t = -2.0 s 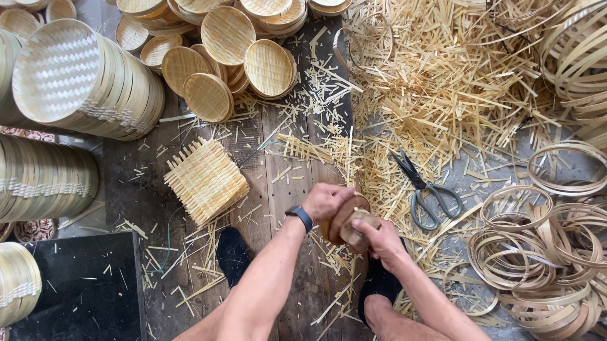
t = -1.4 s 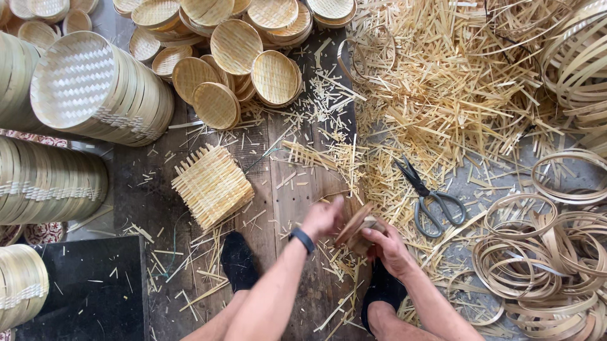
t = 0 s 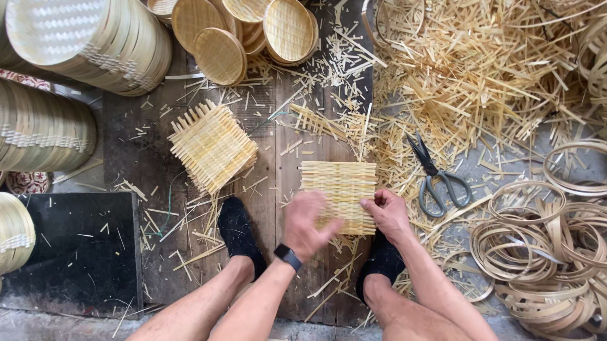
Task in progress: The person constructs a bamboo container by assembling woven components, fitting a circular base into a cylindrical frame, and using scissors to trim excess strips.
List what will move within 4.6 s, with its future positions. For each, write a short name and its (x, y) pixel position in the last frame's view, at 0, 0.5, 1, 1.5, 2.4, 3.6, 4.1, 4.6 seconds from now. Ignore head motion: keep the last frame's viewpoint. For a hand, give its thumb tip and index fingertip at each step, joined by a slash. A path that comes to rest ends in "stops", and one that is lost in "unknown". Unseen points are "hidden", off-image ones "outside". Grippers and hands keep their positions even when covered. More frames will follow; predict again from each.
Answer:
thin bamboo ring: hidden hidden hidden hidden (520, 262) (347, 221) (352, 230) (349, 200)
left hand: (335, 221)/(323, 204) (311, 194)/(306, 185) (282, 171)/(269, 162) (273, 165)/(264, 155) (405, 199)/(405, 184) (300, 180)/(312, 192) (332, 184)/(321, 201) (324, 185)/(322, 180)
right hand: (361, 201)/(365, 199) (363, 196)/(371, 189) (534, 191)/(533, 170) (500, 193)/(495, 189) (560, 221)/(546, 208) (407, 189)/(384, 202) (373, 184)/(386, 214) (377, 193)/(382, 190)

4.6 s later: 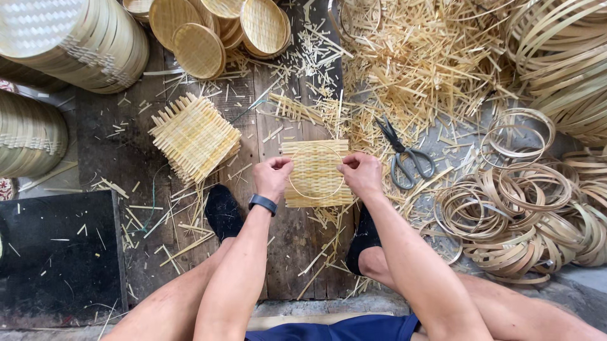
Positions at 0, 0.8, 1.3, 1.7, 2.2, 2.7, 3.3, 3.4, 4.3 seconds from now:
round wooden mold with block handle: hidden hidden hidden hidden hidden hidden (326, 167) (317, 163) (329, 150)
large metal scissors: (401, 152) (401, 152) (401, 152) (401, 152) (401, 152) (401, 152) (401, 152) (401, 152) (414, 188)
woven bamboo mat: (317, 173) (317, 173) (317, 173) (324, 165) (328, 169) (326, 168) (331, 170) (321, 175) (330, 140)
thin bamboo ring: (316, 174) (319, 175) (318, 175) (320, 170) (324, 170) (324, 172) hidden hidden (328, 148)
left hand: (292, 162)/(290, 159) (295, 169)/(291, 167) (295, 169)/(291, 167) (324, 154)/(323, 144) (327, 145)/(325, 145) (325, 146)/(322, 147) (321, 173)/(320, 166) (317, 184)/(316, 183) (339, 165)/(340, 145)
right hand: (340, 165)/(344, 162) (341, 171)/(345, 168) (340, 172)/(347, 168) (318, 189)/(321, 205) (319, 194)/(323, 203) (340, 157)/(344, 166) (438, 145)/(453, 142) (430, 164)/(438, 161) (420, 202)/(421, 196)

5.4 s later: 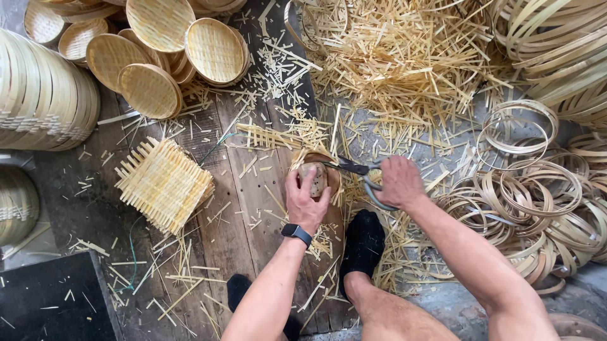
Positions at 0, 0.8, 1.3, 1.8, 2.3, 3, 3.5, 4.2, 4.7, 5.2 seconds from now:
round wooden mold with block handle: (314, 178) (321, 184) (315, 185) (310, 186) (309, 185) (306, 185) (311, 190) (320, 199) (319, 192) (323, 207)
large metal scissors: (365, 170) (358, 170) (363, 173) (362, 173) (354, 172) (363, 167) (388, 158) stops
woven bamboo mat: (314, 170) (317, 173) hidden hidden hidden hidden hidden hidden hidden (312, 193)
thin bamboo ring: (315, 177) (319, 186) (313, 186) (308, 184) (309, 185) (305, 185) (311, 189) (320, 198) (319, 195) (311, 195)
left hand: (328, 189)/(313, 165) (313, 197)/(323, 171) (322, 203)/(332, 180) (322, 200)/(303, 172) (313, 203)/(314, 172) (313, 207)/(321, 187) (294, 175)/(282, 163) (303, 181)/(298, 178) (304, 207)/(311, 202) (306, 211)/(300, 203)
right hand: (369, 183)/(388, 170) (370, 180)/(388, 170) (378, 175)/(384, 168) (375, 179)/(385, 173) (363, 183)/(380, 172) (368, 179)/(381, 174) (392, 176)/(409, 166) (336, 184)/(340, 185) (338, 197)/(341, 204) (337, 195)/(331, 203)

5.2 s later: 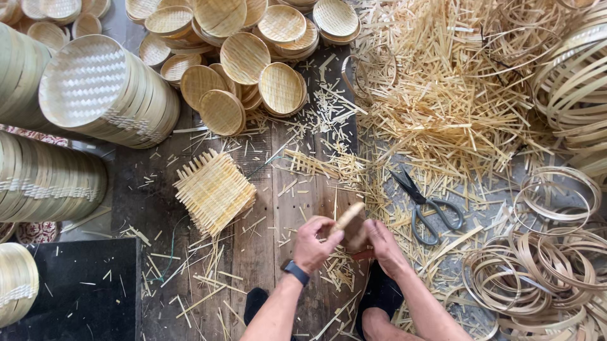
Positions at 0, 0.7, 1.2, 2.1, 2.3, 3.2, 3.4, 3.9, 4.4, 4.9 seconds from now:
round wooden mold with block handle: (356, 232) (380, 242) (336, 232) (332, 222) (332, 222) hidden hidden hidden hidden hidden
woven bamboo mat: (347, 218) (313, 128) hidden hidden hidden hidden hidden hidden hidden hidden
thin bamboo ring: (347, 218) (313, 128) hidden hidden hidden hidden hidden hidden hidden hidden
woven bamboo mat: hidden hidden (211, 191) (242, 200) (216, 184) (340, 214) (337, 222) stops
left hand: (339, 232)/(334, 226) (280, 143)/(286, 137) (324, 219)/(318, 212) (250, 210)/(242, 200) (232, 194)/(231, 192) (312, 218)/(305, 208) (303, 212)/(293, 202) (353, 212)/(348, 202) (331, 245)/(345, 257) (314, 254)/(316, 294)
right hand: (371, 224)/(363, 232) (390, 238)/(388, 234) (351, 232)/(352, 228) (368, 225)/(362, 227) (371, 222)/(364, 224) (362, 219)/(368, 213) (453, 197)/(462, 195) (429, 219)/(426, 226) (352, 263)/(352, 259) (327, 301)/(330, 296)

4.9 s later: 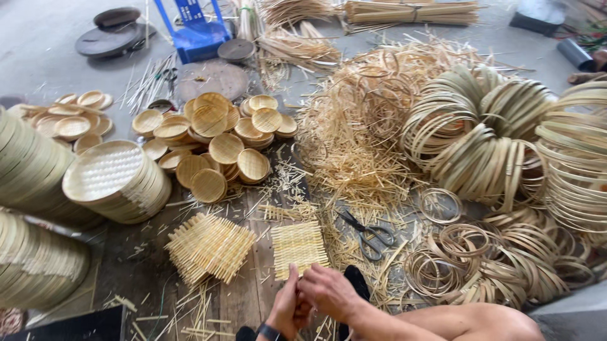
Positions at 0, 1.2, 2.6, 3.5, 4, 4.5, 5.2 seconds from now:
woven bamboo mat: (299, 249) (299, 249) (299, 249) (312, 249) (312, 256) (310, 259) (306, 241)
thin bamboo ring: hidden (306, 275) (304, 268) (307, 258) (308, 262) (307, 263) (305, 250)
left hand: (287, 267)/(293, 298) (286, 246)/(284, 254) (283, 271)/(278, 269) (305, 241)/(305, 236) (305, 237)/(302, 239) (304, 239)/(302, 243) (312, 269)/(309, 259)
right hand: (303, 291)/(304, 286) (319, 246)/(321, 257) (319, 257)/(322, 254) (311, 272)/(316, 288) (311, 269)/(319, 281) (317, 244)/(329, 253) (379, 250)/(383, 243)

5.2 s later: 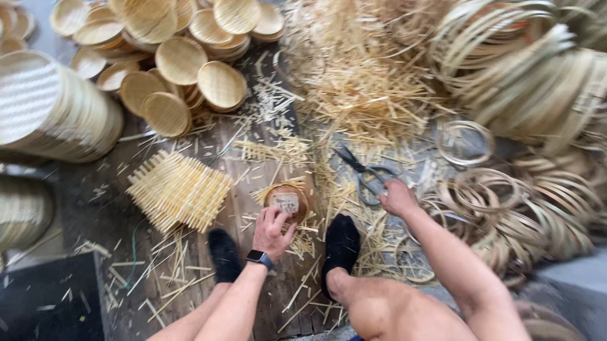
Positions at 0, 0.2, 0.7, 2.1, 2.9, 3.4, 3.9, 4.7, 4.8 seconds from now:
large metal scissors: (363, 170) (361, 180) (361, 198) (344, 204) (341, 204) (337, 205) (331, 203) stops
left hand: (294, 226)/(290, 215) (300, 216)/(283, 193) (296, 214)/(299, 188) (295, 216)/(290, 190) (303, 222)/(289, 198) (298, 215)/(279, 192) (294, 213)/(279, 190) (300, 217)/(283, 190) (296, 218)/(284, 189)
right hand: (377, 196)/(383, 187) (374, 204)/(385, 187) (344, 213)/(350, 213) (347, 206)/(357, 195) (347, 206)/(355, 201) (342, 209)/(351, 198) (339, 207)/(347, 195) (337, 208)/(346, 196) (341, 207)/(348, 201)

